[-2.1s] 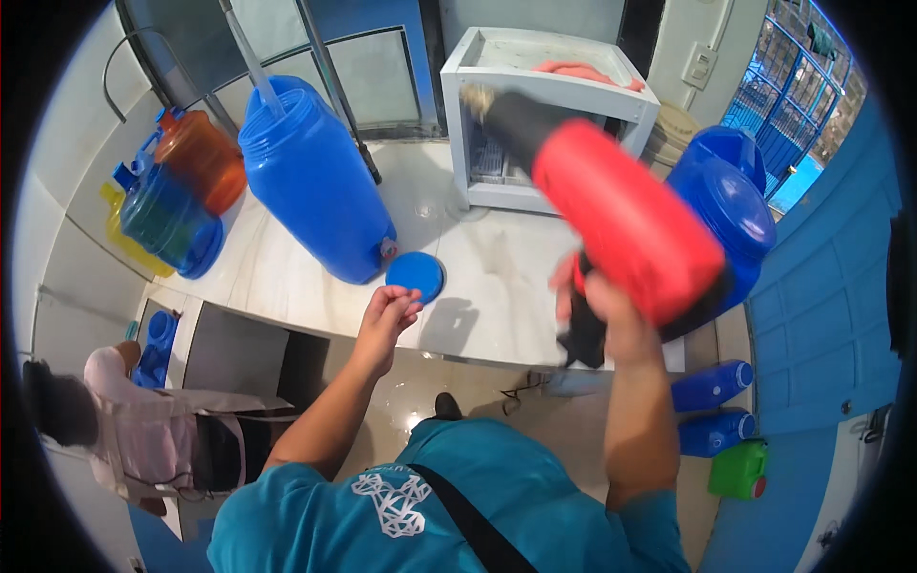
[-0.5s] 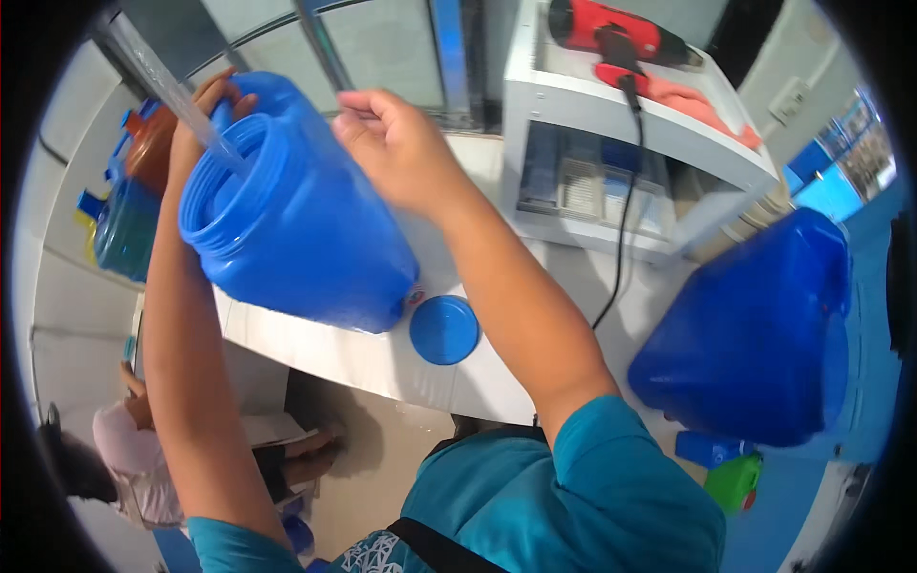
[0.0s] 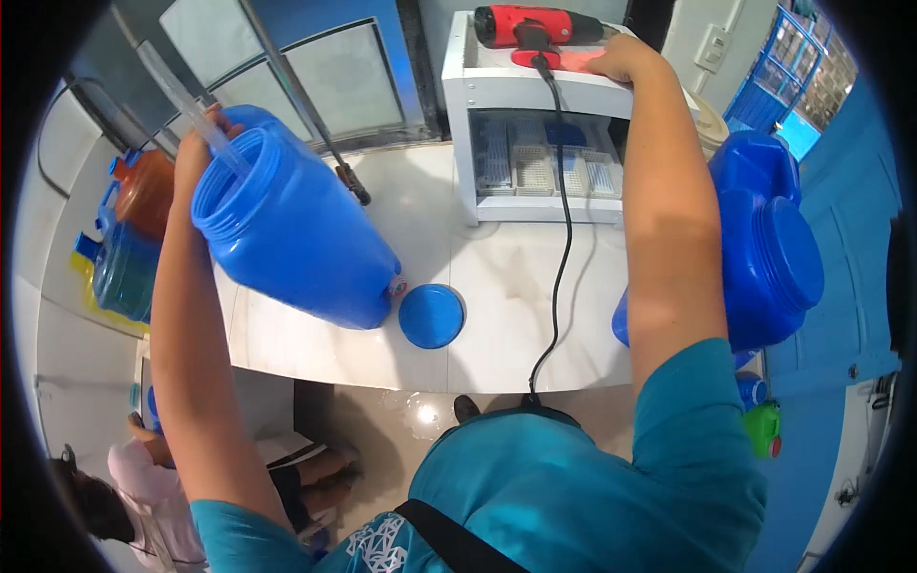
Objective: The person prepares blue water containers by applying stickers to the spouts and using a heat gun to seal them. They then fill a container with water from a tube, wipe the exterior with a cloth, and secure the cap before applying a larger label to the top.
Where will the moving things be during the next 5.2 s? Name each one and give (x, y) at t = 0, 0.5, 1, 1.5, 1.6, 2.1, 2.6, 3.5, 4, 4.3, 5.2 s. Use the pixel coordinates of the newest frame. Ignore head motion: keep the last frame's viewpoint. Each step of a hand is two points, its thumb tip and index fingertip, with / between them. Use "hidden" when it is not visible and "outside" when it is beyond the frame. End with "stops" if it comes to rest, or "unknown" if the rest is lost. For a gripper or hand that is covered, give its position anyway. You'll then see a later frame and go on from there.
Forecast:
pink cloth: (576, 62) (265, 259) (306, 319) (282, 269) (277, 226) (303, 151) (276, 130) (381, 212) (229, 92) (287, 128) (226, 251)
open blue water container: (294, 222) (304, 235) (310, 216) (299, 219) (286, 246) (292, 241) (289, 232) (294, 226) (311, 219) (307, 226) (279, 213)
left hand: (237, 125)/(229, 121) (231, 132)/(230, 112) (224, 122)/(224, 106) (227, 133)/(229, 124) (223, 132)/(228, 127) (229, 134)/(224, 128) (235, 139)/(229, 126) (219, 123)/(228, 125) (233, 127)/(237, 117) (226, 124)/(231, 119) (199, 360)/(176, 338)
right hand: (581, 67)/(610, 64) (293, 261)/(268, 267) (338, 334)/(315, 327) (306, 298)/(271, 288) (302, 243)/(275, 211) (326, 139)/(310, 136) (296, 109)/(272, 120) (362, 198)/(357, 230) (234, 97)/(223, 94) (302, 138)/(292, 138) (240, 328)/(211, 308)

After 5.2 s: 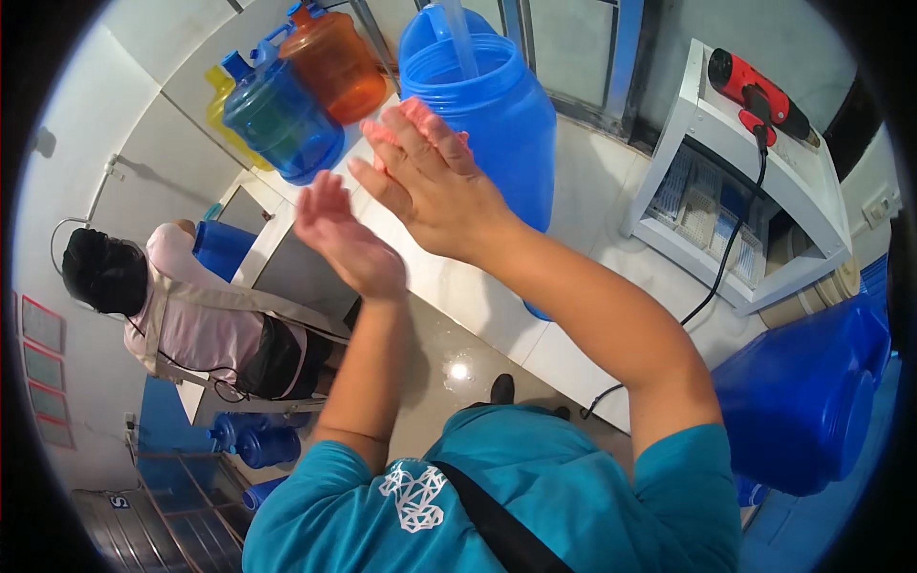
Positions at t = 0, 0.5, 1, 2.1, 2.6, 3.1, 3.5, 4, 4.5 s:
pink cloth: (414, 126) (394, 94) (389, 55) (396, 165) (464, 148) (567, 113) (579, 269) (553, 234) (577, 185)
round blue cap: (539, 309) (539, 309) (539, 309) (539, 309) (539, 309) (539, 309) (562, 292) (614, 269) (569, 313)
open blue water container: (487, 122) (470, 144) (474, 129) (479, 141) (473, 155) stops
left hand: (328, 208)/(311, 177) (382, 92)/(417, 97) (390, 57)/(403, 48) (427, 165)/(402, 129) (492, 186)/(525, 135) (539, 316)/(517, 263) (569, 321)/(547, 254) (547, 238)/(597, 227) (585, 320)/(568, 268)
right hand: (389, 201)/(370, 168) (552, 112)/(537, 86) (562, 122)/(541, 89) (564, 115)/(545, 88) (598, 173)/(564, 154) (564, 142)/(565, 121) (585, 282)/(584, 256) (580, 270)/(560, 235) (580, 208)/(577, 173)

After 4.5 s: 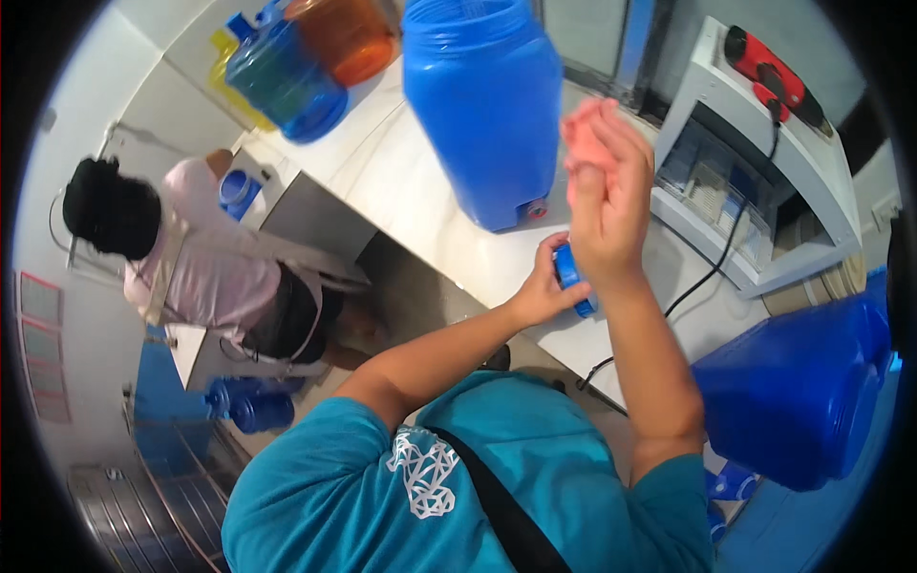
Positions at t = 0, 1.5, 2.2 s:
pink cloth: (589, 136) (473, 192) (455, 169)
round blue cap: (573, 278) (592, 262) (592, 262)
left hand: (590, 285)/(574, 232) (455, 458)/(441, 455) (476, 500)/(462, 499)
right hand: (591, 161)/(589, 124) (498, 209)/(478, 198) (467, 173)/(440, 164)

